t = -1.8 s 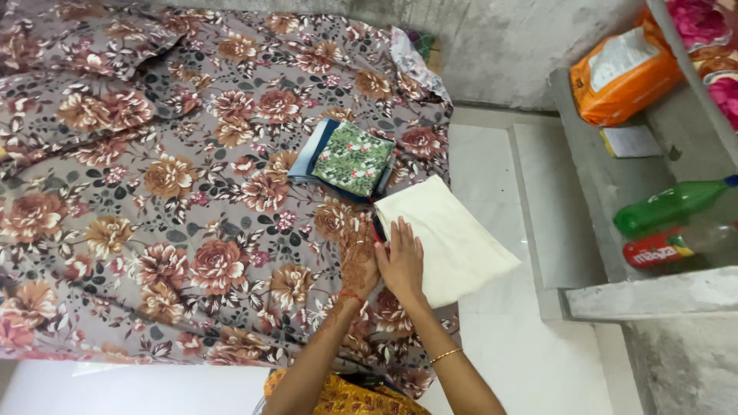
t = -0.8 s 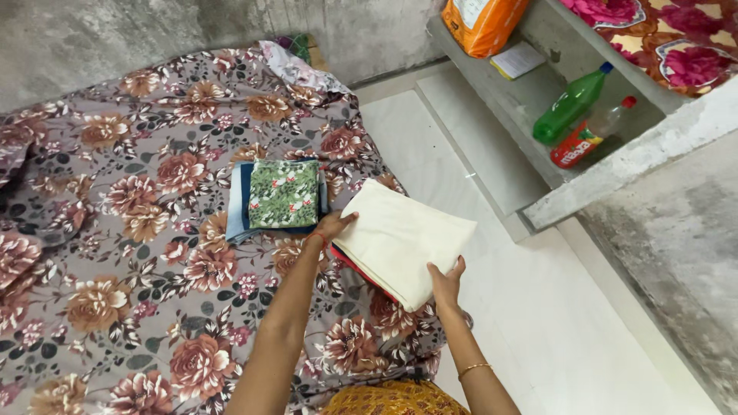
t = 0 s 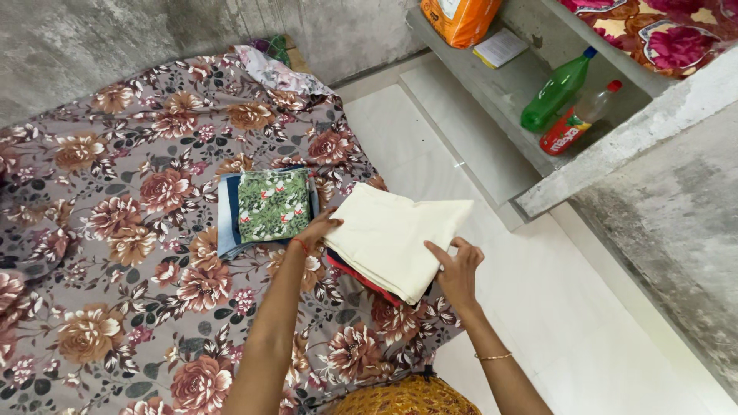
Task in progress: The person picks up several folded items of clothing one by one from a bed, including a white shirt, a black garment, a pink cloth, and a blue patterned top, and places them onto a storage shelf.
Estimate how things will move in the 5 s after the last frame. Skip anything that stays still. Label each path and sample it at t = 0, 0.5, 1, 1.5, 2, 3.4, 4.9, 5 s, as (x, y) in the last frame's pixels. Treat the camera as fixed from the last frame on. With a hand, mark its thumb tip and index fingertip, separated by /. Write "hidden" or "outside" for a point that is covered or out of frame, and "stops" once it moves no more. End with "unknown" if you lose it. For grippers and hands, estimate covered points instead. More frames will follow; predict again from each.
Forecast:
folded cream-white trousers: (394, 240) (388, 207) (481, 175) (562, 165) (568, 130) outside outside outside
left hand: (341, 222)/(336, 210) (319, 205)/(338, 207) (358, 246)/(366, 220) (481, 186)/(497, 183) (524, 136)/(508, 132) outside outside outside
right hand: (445, 261)/(427, 242) (412, 203)/(408, 189) (489, 156)/(488, 144) (601, 111)/(589, 119) (617, 95)/(603, 99) outside outside outside

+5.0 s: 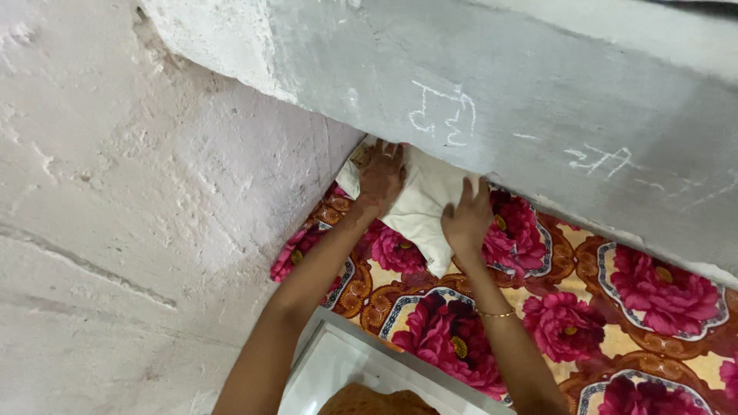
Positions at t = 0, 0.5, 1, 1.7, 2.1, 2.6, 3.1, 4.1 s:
left hand: (405, 164)/(399, 138) (411, 167)/(401, 152) (381, 225)/(367, 198) outside outside unknown
right hand: (447, 207)/(469, 180) (412, 206)/(434, 181) (413, 223)/(425, 202) outside outside unknown

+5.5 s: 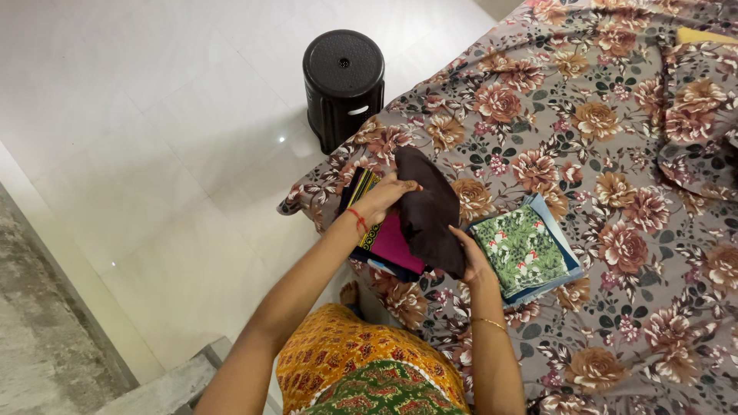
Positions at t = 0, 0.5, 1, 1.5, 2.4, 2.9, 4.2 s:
folded black garment: (429, 213) (404, 220) (325, 249) (238, 410) outside outside outside
left hand: (413, 183)/(411, 182) (349, 202)/(358, 196) (239, 272)/(263, 258) outside outside outside outside
right hand: (452, 226)/(437, 232) (453, 226)/(437, 228) (374, 220)/(360, 228) (246, 350)/(247, 350) outside outside outside

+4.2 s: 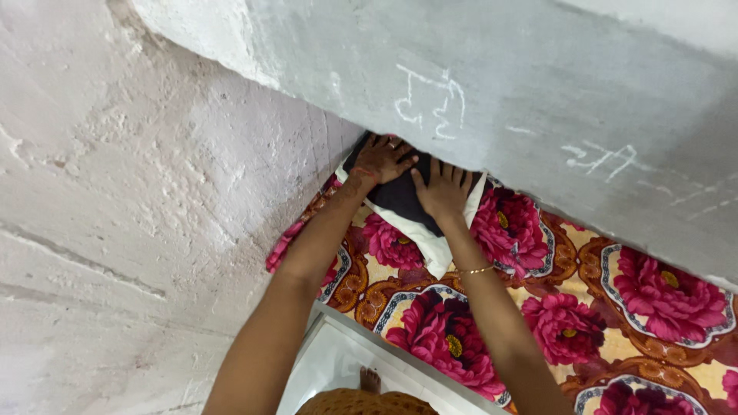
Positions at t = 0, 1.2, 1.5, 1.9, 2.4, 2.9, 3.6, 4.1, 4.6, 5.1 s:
folded black garment: (404, 187) (414, 169) stops
left hand: (416, 162)/(411, 141) (451, 303)/(449, 262) (494, 383)/(498, 336) outside outside outside outside outside outside outside
right hand: (413, 170)/(436, 150) (468, 323)/(505, 299) (511, 408)/(557, 393) outside outside unknown

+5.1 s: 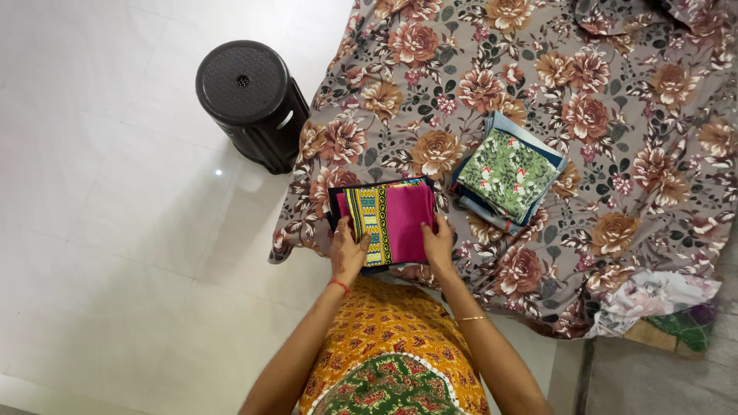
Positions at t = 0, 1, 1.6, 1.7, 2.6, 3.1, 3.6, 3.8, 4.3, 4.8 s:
pink cloth with yellow and black border: (390, 224) (611, 322) outside outside outside outside outside outside outside outside
left hand: (366, 234)/(349, 216) (648, 320)/(647, 290) outside outside outside outside outside outside outside outside
right hand: (422, 223)/(428, 210) (637, 345)/(602, 313) outside outside outside outside outside outside outside outside

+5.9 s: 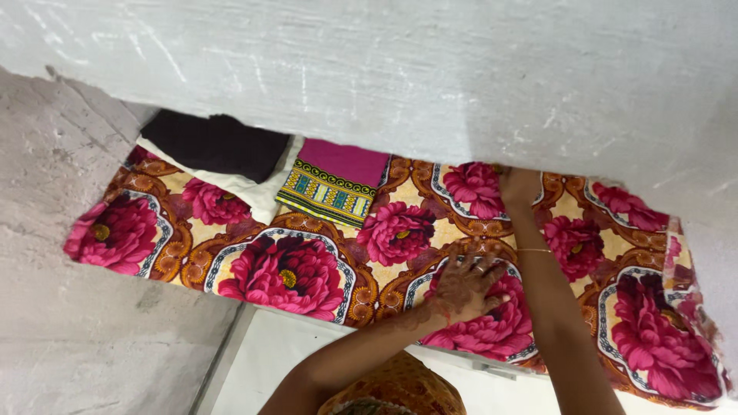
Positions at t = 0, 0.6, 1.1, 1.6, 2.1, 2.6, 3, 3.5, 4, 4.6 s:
left hand: (504, 303)/(504, 264) (495, 312)/(503, 273) (353, 286)/(326, 253) outside outside outside outside outside outside outside
right hand: (506, 166)/(513, 157) (426, 189)/(441, 163) (332, 238)/(335, 206) outside outside outside outside outside outside outside

